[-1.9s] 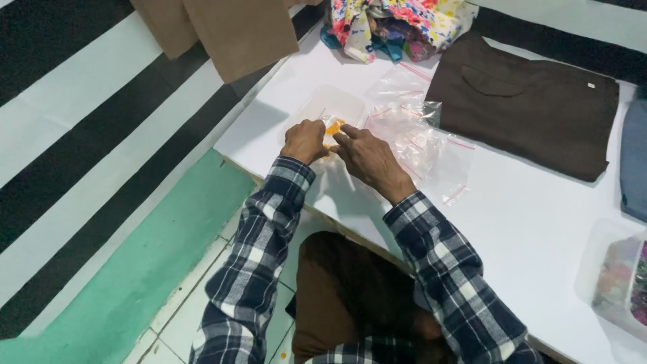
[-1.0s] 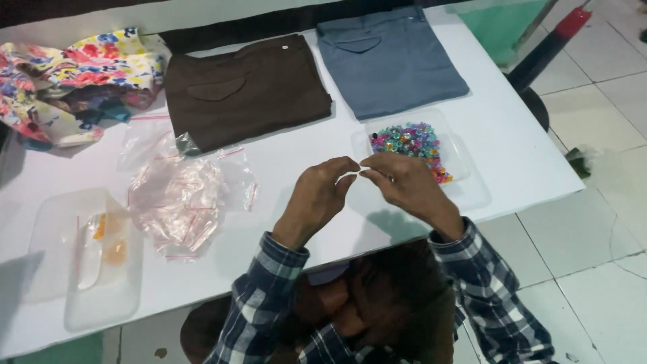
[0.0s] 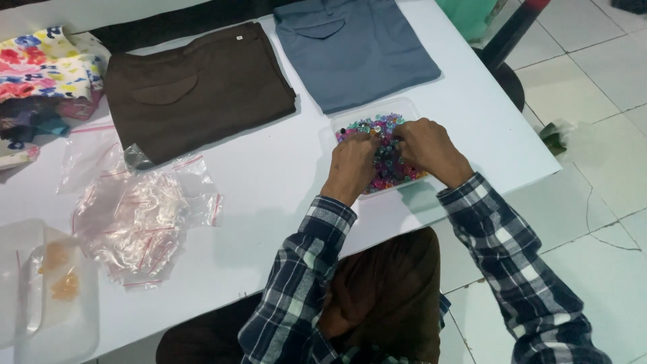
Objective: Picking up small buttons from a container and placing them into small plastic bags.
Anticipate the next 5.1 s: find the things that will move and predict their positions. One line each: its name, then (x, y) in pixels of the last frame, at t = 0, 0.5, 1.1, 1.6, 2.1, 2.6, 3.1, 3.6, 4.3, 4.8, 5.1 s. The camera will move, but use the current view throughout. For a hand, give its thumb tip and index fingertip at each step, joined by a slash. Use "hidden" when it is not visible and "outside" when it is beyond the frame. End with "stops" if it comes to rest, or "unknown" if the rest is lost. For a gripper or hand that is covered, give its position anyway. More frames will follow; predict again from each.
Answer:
left hand: (364, 157)/(378, 148) (367, 158)/(381, 149) (377, 159)/(381, 144) (383, 153)/(382, 146) (378, 152)/(384, 142) (377, 154)/(384, 145) (379, 157)/(387, 139) (382, 154)/(387, 139) (390, 156)/(390, 137) (381, 145)/(386, 137) (373, 146)/(381, 137)
right hand: (405, 145)/(399, 140) (419, 161)/(414, 158) (397, 145)/(393, 137) (384, 143)/(384, 145) (394, 145)/(387, 139) (409, 157)/(406, 154) (392, 153)/(385, 143) (389, 149)/(380, 154) (388, 149)/(382, 151) (412, 139)/(403, 134) (412, 138)/(402, 132)

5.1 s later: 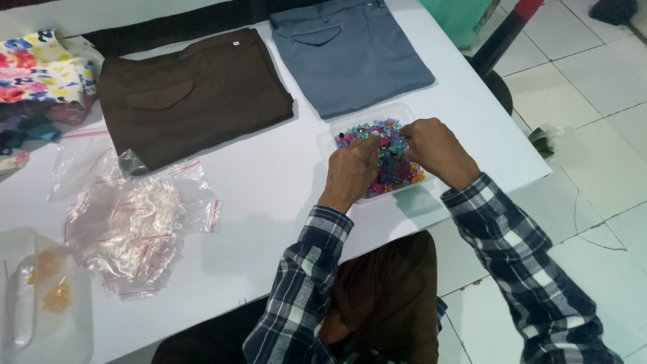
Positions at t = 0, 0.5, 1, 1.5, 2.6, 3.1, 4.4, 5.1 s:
left hand: (373, 150)/(381, 141) (370, 149)/(375, 138) (372, 153)/(376, 143) (371, 151)/(375, 141) (371, 150)/(375, 141) (377, 152)/(380, 142) (267, 206)/(264, 200) (262, 198)/(261, 188)
right hand: (410, 141)/(400, 136) (412, 165)/(400, 160) (399, 131)/(400, 135) (402, 125)/(395, 122) (392, 136)/(389, 136) (389, 150)/(383, 141) (272, 202)/(270, 196) (267, 193)/(263, 185)

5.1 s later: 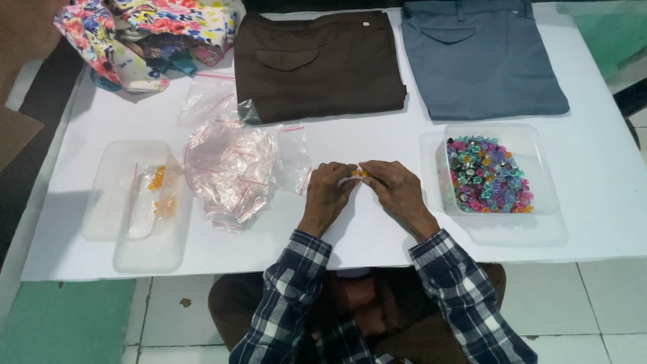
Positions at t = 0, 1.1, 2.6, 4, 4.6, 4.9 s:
left hand: (354, 179)/(356, 170) (375, 176)/(375, 170) (462, 157)/(480, 151) (476, 159)/(488, 148) (485, 166)/(493, 145) (488, 168)/(492, 147)
right hand: (365, 176)/(362, 167) (401, 200)/(394, 193) (492, 158)/(484, 155) (500, 165)/(495, 150) (497, 158)/(491, 150) (497, 156)/(490, 148)

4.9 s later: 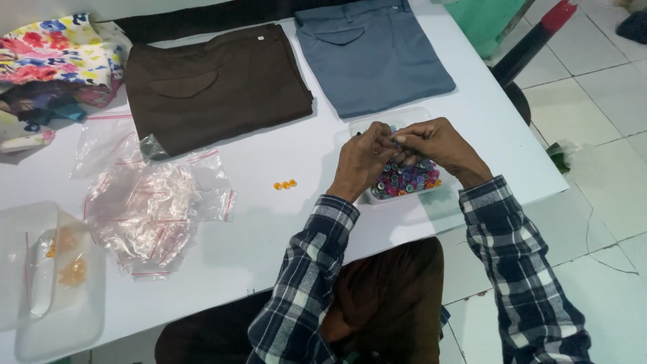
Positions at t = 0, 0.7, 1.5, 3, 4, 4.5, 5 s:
left hand: (395, 154)/(392, 135) (382, 146)/(390, 141) (380, 144)/(386, 139) (381, 145)/(385, 144) (380, 148)/(386, 141) (391, 144)/(394, 137) (386, 138)/(388, 136)
right hand: (396, 142)/(389, 136) (409, 149)/(400, 144) (411, 148)/(403, 143) (407, 141)/(404, 137) (406, 138)/(403, 134) (399, 143)/(393, 140) (395, 138)/(388, 132)

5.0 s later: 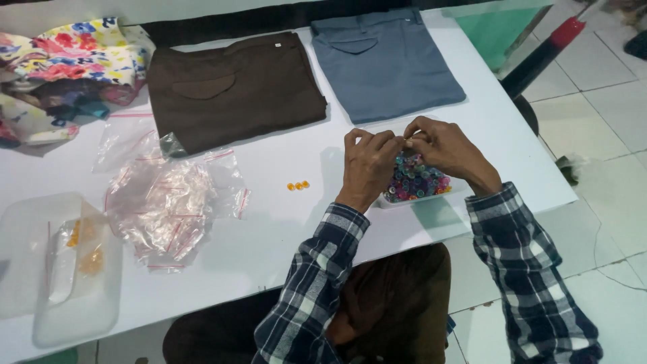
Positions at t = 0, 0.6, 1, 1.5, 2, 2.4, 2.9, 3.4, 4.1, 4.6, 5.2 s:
left hand: (399, 144)/(401, 142) (289, 195)/(290, 192) (292, 200)/(292, 192) (341, 176)/(344, 169) (387, 166)/(400, 153) (383, 165)/(399, 147) (385, 165)/(400, 150) (391, 162)/(398, 161) (390, 164)/(398, 162) (390, 165)/(405, 159) (391, 164)/(407, 154)
right hand: (409, 144)/(401, 138) (305, 194)/(302, 184) (304, 196)/(299, 188) (399, 150)/(395, 150) (414, 148)/(416, 146) (408, 139)/(412, 146) (420, 153)/(403, 159) (418, 147)/(409, 145) (425, 144)/(408, 142) (430, 161)/(420, 161) (432, 145)/(413, 140)

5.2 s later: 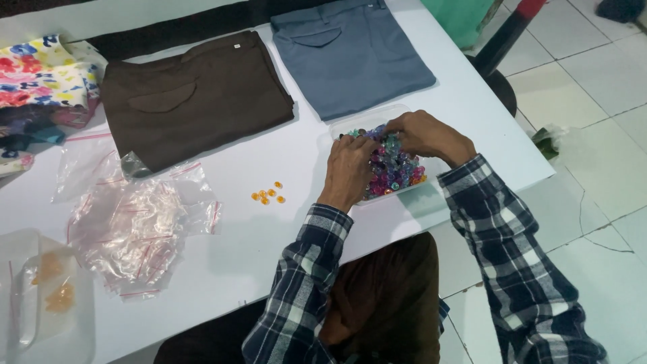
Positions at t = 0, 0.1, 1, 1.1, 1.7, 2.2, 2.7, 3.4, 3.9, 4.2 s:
left hand: (363, 160)/(378, 148) (363, 160)/(377, 149) (361, 161)/(373, 147) (361, 163)/(374, 148) (355, 160)/(370, 143) (358, 161)/(369, 138) (356, 161)/(369, 145) (371, 154)/(374, 145) (368, 149)/(373, 138) (368, 146)/(371, 133)
right hand: (402, 137)/(384, 133) (401, 147)/(385, 150) (396, 153)/(385, 155) (401, 146)/(391, 144) (393, 142)/(383, 140) (379, 142)/(372, 141) (397, 141)/(395, 137) (376, 143)/(365, 146) (388, 140)/(387, 138) (388, 139)/(387, 135)

